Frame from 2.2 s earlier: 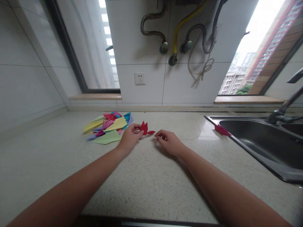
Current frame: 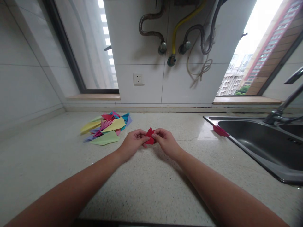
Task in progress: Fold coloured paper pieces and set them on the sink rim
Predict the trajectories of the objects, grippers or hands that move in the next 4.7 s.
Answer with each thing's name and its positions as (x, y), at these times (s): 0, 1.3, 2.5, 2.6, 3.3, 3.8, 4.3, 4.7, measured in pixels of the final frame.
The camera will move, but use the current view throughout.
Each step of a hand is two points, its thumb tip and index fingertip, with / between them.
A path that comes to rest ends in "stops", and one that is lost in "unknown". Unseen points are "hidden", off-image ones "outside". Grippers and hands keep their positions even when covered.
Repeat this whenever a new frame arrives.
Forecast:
red multi-pointed folded paper: (150, 136) (152, 133) (151, 142) (152, 142) (154, 139) (152, 139) (151, 137) (151, 137)
left hand: (150, 138)/(150, 136) (150, 140)/(149, 139) (151, 142)/(151, 144) (151, 142)/(151, 144) (148, 140)/(149, 140) (149, 141)/(150, 142) (148, 139)/(146, 140) (152, 142)/(152, 135)
right hand: (151, 135)/(152, 136) (153, 134)/(156, 135) (153, 141)/(154, 143) (153, 142)/(154, 144) (152, 141)/(152, 140) (154, 140)/(153, 141) (157, 137)/(156, 138) (157, 138)/(157, 139)

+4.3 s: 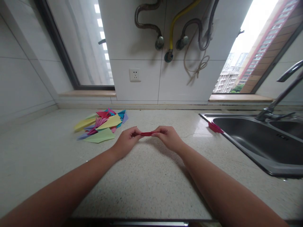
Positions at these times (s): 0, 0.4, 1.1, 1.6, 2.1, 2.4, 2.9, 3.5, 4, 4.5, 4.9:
red multi-pointed folded paper: (147, 134) (147, 134) (148, 134) (147, 132) (149, 130) (148, 129) (146, 130) (147, 130) (161, 118) (169, 115) (172, 114)
left hand: (144, 135)/(142, 137) (148, 139)/(148, 132) (145, 137)/(147, 133) (144, 135)/(145, 132) (146, 135)/(148, 138) (146, 135)/(148, 137) (148, 140)/(150, 136) (149, 141)/(153, 136) (148, 145)/(152, 137) (148, 147)/(153, 145) (148, 148)/(152, 148)
right hand: (153, 134)/(152, 135) (153, 134)/(153, 136) (151, 135)/(150, 136) (150, 135)/(151, 130) (152, 131)/(152, 130) (151, 131)/(153, 131) (147, 136)/(151, 131) (146, 138)/(150, 131) (161, 125)/(165, 120) (169, 119)/(171, 117) (172, 118)/(174, 115)

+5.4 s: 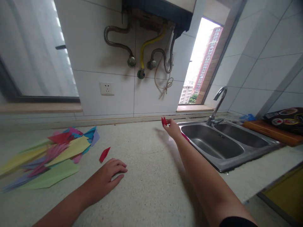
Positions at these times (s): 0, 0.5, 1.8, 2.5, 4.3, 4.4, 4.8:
red multi-pointed folded paper: (164, 121) (166, 126) (171, 125) stops
left hand: (123, 174)/(128, 173) (123, 174)/(128, 172) (121, 177)/(127, 172) (121, 176)/(128, 171) (118, 175)/(122, 171) (117, 172)/(121, 169) (105, 157)/(103, 147)
right hand: (164, 125)/(167, 123) (166, 129)/(168, 128) (163, 127)/(170, 127) (163, 128)/(170, 127) (110, 177)/(111, 178) (117, 163)/(117, 167) (122, 156)/(121, 160)

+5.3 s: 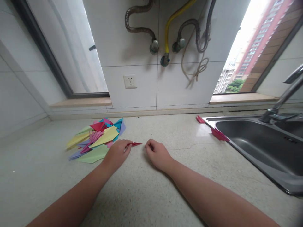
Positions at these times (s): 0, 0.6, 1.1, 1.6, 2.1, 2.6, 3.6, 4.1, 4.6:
slim red folded paper: (135, 144) (144, 148) (142, 149) (143, 150) (142, 151) (141, 146) stops
left hand: (131, 146)/(134, 144) (138, 150)/(141, 148) (141, 153)/(141, 149) (140, 152)/(141, 152) (140, 151)/(140, 152) (137, 147)/(138, 144) (139, 149)/(139, 146) (140, 149)/(143, 146) (140, 149)/(142, 147)
right hand: (147, 148)/(146, 150) (145, 151)/(145, 147) (144, 152)/(143, 151) (143, 151)/(142, 152) (143, 151)/(144, 153) (143, 148)/(141, 147) (143, 148)/(145, 151) stops

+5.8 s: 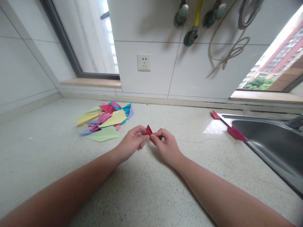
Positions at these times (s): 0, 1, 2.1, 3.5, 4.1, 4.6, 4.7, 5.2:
slim red folded paper: (150, 132) (151, 136) (150, 134) (146, 130) (155, 123) (241, 134) (236, 135) (239, 135)
left hand: (150, 136)/(149, 134) (149, 132)/(149, 133) (151, 135)/(149, 133) (142, 125)/(141, 128) (141, 126)/(142, 128) (144, 129)/(146, 133) (145, 129)/(146, 134) (146, 131)/(146, 135)
right hand: (152, 136)/(153, 139) (152, 135)/(152, 134) (151, 135)/(152, 134) (156, 136)/(156, 137) (168, 132)/(168, 134) (240, 137)/(240, 140) (240, 139)/(240, 141) (239, 140)/(239, 142)

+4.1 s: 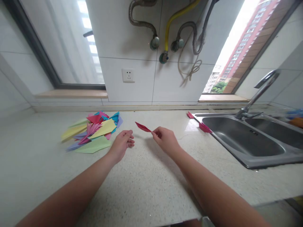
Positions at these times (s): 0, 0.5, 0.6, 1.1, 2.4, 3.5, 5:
slim red folded paper: (143, 127) (204, 128) (202, 129) (204, 128) (205, 128) (206, 128) (202, 128)
left hand: (131, 132)/(132, 134) (134, 134)/(136, 137) (135, 134)/(136, 138) (136, 136)/(136, 139) (138, 138)/(138, 141) (139, 139)/(137, 141) (141, 142)/(140, 145)
right hand: (154, 133)/(154, 135) (206, 130)/(207, 132) (206, 131)/(207, 133) (206, 133)/(207, 134) (206, 132)/(207, 134) (205, 132)/(207, 134) (142, 143)/(142, 144)

